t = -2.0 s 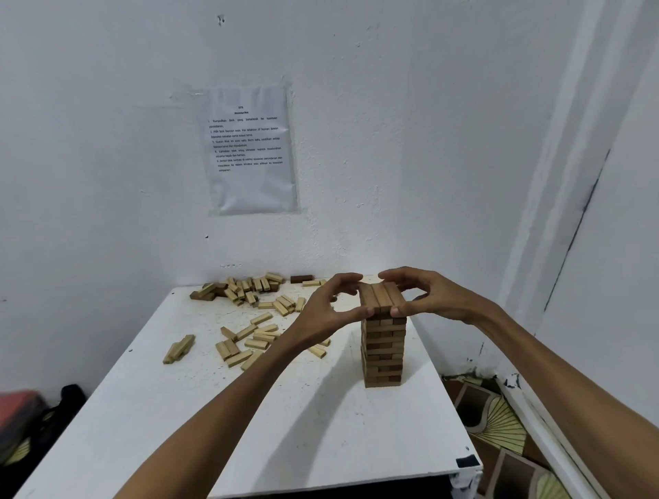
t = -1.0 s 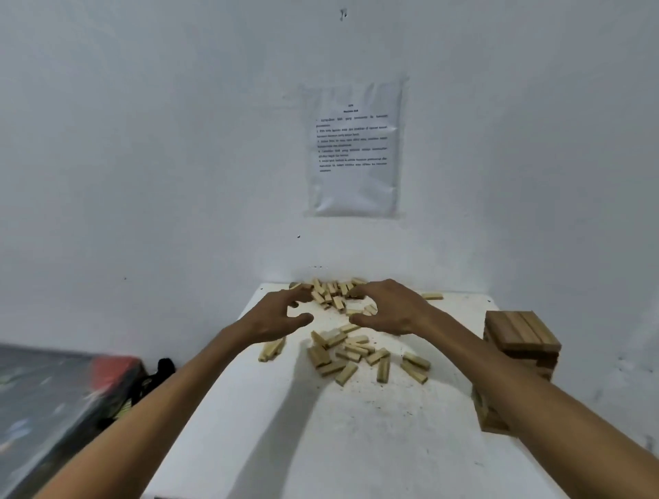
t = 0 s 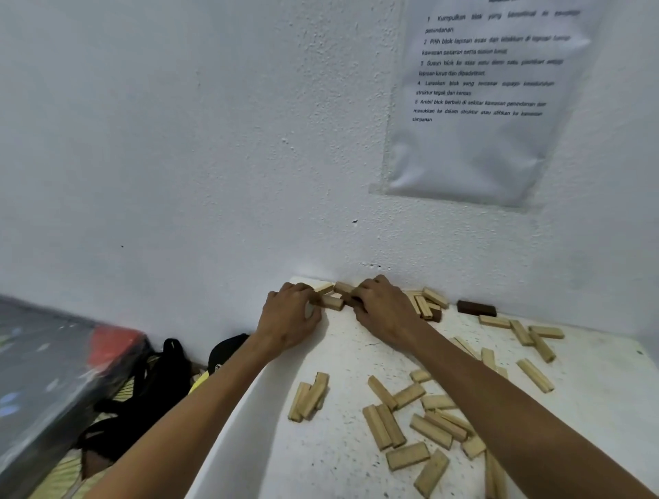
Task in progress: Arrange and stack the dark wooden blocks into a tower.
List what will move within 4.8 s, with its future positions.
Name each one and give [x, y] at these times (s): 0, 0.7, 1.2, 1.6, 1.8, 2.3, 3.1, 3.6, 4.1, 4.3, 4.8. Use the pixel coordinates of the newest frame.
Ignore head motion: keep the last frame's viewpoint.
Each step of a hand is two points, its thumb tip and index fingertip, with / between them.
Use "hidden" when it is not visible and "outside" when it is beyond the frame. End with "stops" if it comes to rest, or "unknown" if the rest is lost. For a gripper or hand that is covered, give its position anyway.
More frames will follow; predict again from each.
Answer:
set of three dark wooden blocks: [342, 294] [344, 305] [346, 300] [377, 377] [412, 472] outside outside outside outside outside outside
left hand: [317, 305]/[318, 300] [314, 309]/[313, 299] [311, 309]/[316, 306] [330, 373]/[336, 366] [355, 453]/[360, 446] outside/[407, 493] outside outside outside outside outside
right hand: [357, 301]/[355, 296] [355, 316]/[362, 296] [355, 308]/[358, 291] [387, 393]/[388, 366] [430, 497]/[429, 451] outside outside outside outside outside outside

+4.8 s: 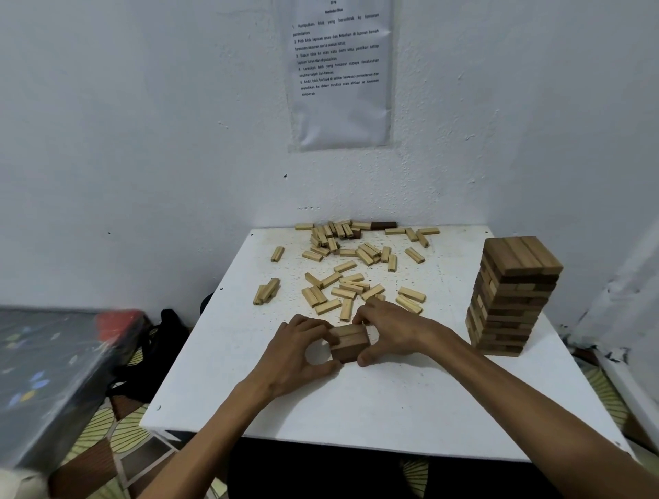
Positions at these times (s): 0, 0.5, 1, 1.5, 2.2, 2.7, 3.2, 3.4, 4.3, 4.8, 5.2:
set of three dark wooden blocks: [349, 343] [345, 325] [377, 271] [477, 242] [513, 245] [513, 245] [514, 242] [514, 242] [511, 245] [512, 244] [521, 251]
left hand: [342, 364]/[336, 344] [336, 347]/[332, 324] [365, 293]/[365, 270] [474, 265]/[467, 238] [521, 266]/[507, 239] [515, 266]/[506, 240] [525, 264]/[501, 229] [523, 262]/[503, 229] [509, 275]/[487, 220] [517, 276]/[490, 220] [467, 250]/[457, 232]
right hand: [358, 360]/[356, 323] [362, 342]/[351, 315] [399, 294]/[387, 266] [513, 262]/[491, 234] [548, 266]/[528, 235] [552, 269]/[529, 237] [556, 268]/[521, 220] [556, 268]/[521, 220] [557, 278]/[522, 223] [549, 277]/[521, 218] [498, 235]/[487, 198]

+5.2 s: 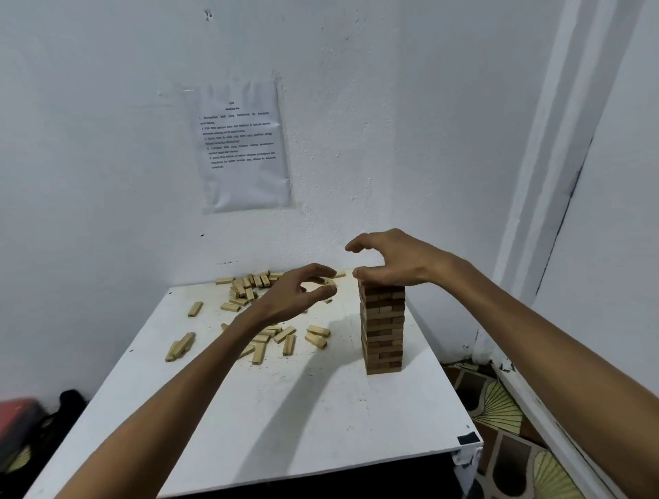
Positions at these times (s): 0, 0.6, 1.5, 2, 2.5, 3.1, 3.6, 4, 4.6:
set of three dark and reddish wooden blocks: hidden hidden [289, 267] [289, 267] [284, 270] [274, 273] [268, 300] [277, 374] [267, 395]
left hand: [336, 285]/[334, 272] [253, 301]/[252, 288] [236, 293]/[231, 296] [249, 293]/[248, 292] [251, 295]/[248, 291] [247, 297]/[247, 291] [248, 330]/[247, 322] [258, 399]/[260, 389] [267, 416]/[260, 374]
right hand: [354, 271]/[348, 244] [277, 302]/[285, 282] [264, 287]/[268, 278] [272, 286]/[275, 282] [299, 281]/[297, 275] [285, 282]/[290, 271] [279, 310]/[282, 296] [290, 380]/[299, 361] [289, 412]/[284, 362]

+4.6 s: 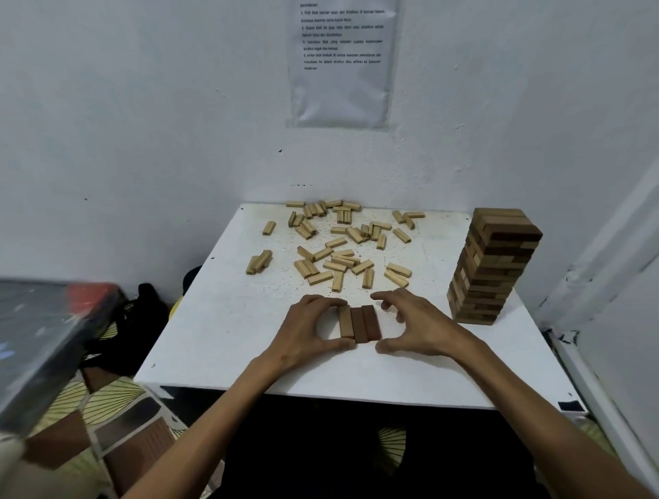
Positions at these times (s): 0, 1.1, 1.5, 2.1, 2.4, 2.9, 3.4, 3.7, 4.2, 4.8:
set of three dark and reddish wooden blocks: [359, 323] [364, 294] [395, 241] [490, 210] [509, 214] stops
left hand: [354, 342]/[346, 302] [355, 309]/[358, 283] [386, 252]/[382, 234] [487, 225]/[478, 202] [501, 225]/[493, 205] [514, 226]/[499, 208] [500, 190]/[483, 187] [504, 227]/[483, 197] [479, 188]/[457, 193] [490, 174]/[480, 186]
right hand: [376, 343]/[371, 295] [369, 307]/[365, 281] [397, 253]/[393, 230] [504, 220]/[487, 197] [527, 223]/[505, 202] [534, 225]/[511, 197] [545, 204]/[518, 187] [534, 236]/[515, 200] [569, 188]/[524, 185] [564, 192]/[500, 194]

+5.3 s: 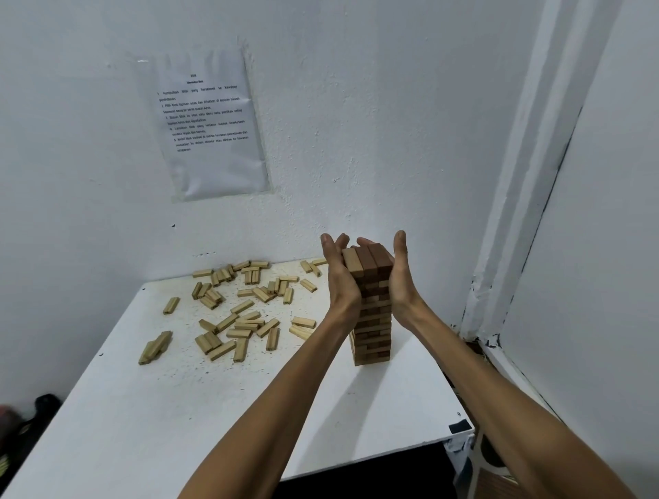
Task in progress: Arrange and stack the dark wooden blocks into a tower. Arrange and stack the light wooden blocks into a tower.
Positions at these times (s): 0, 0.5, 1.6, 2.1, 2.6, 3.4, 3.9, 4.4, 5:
set of three light wooden blocks: [303, 327] [303, 327] [303, 327] [303, 327] [303, 327] [295, 326] [281, 371] [272, 384] [270, 384]
left hand: [330, 231]/[352, 236] [318, 252]/[335, 247] [334, 280]/[349, 278] [325, 302]/[336, 297] [296, 382]/[291, 357] [280, 355]/[275, 342] [254, 365]/[257, 363] [266, 401]/[256, 354] [268, 397]/[269, 370]
right hand: [400, 235]/[360, 240] [412, 245]/[365, 253] [402, 286]/[363, 286] [406, 317]/[395, 317] [342, 395]/[354, 366] [302, 333]/[303, 317] [287, 381]/[286, 360] [283, 397]/[285, 356] [276, 394]/[271, 365]

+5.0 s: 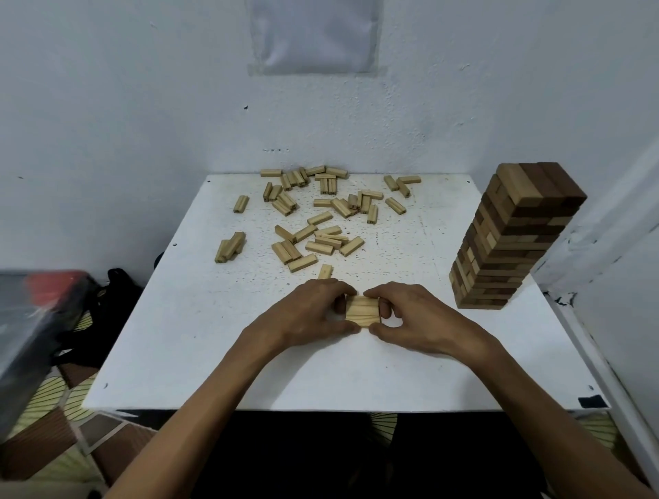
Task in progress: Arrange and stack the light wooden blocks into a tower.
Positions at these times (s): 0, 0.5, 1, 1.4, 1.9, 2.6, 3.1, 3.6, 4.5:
set of three light wooden blocks: [362, 311] [359, 314] [318, 334] [241, 332] [201, 334] stops
left hand: [359, 324]/[358, 294] [356, 324]/[356, 295] [310, 350]/[314, 316] [229, 350]/[233, 325] [188, 351]/[189, 336] [187, 351]/[189, 332] [185, 351]/[190, 331] [168, 323]/[186, 305] [228, 246]/[225, 247]
right hand: [370, 323]/[363, 291] [366, 327]/[364, 298] [322, 349]/[321, 318] [239, 347]/[245, 310] [209, 349]/[210, 335] [216, 350]/[213, 335] [213, 353]/[212, 334] [210, 341]/[220, 306] [244, 256]/[244, 233]

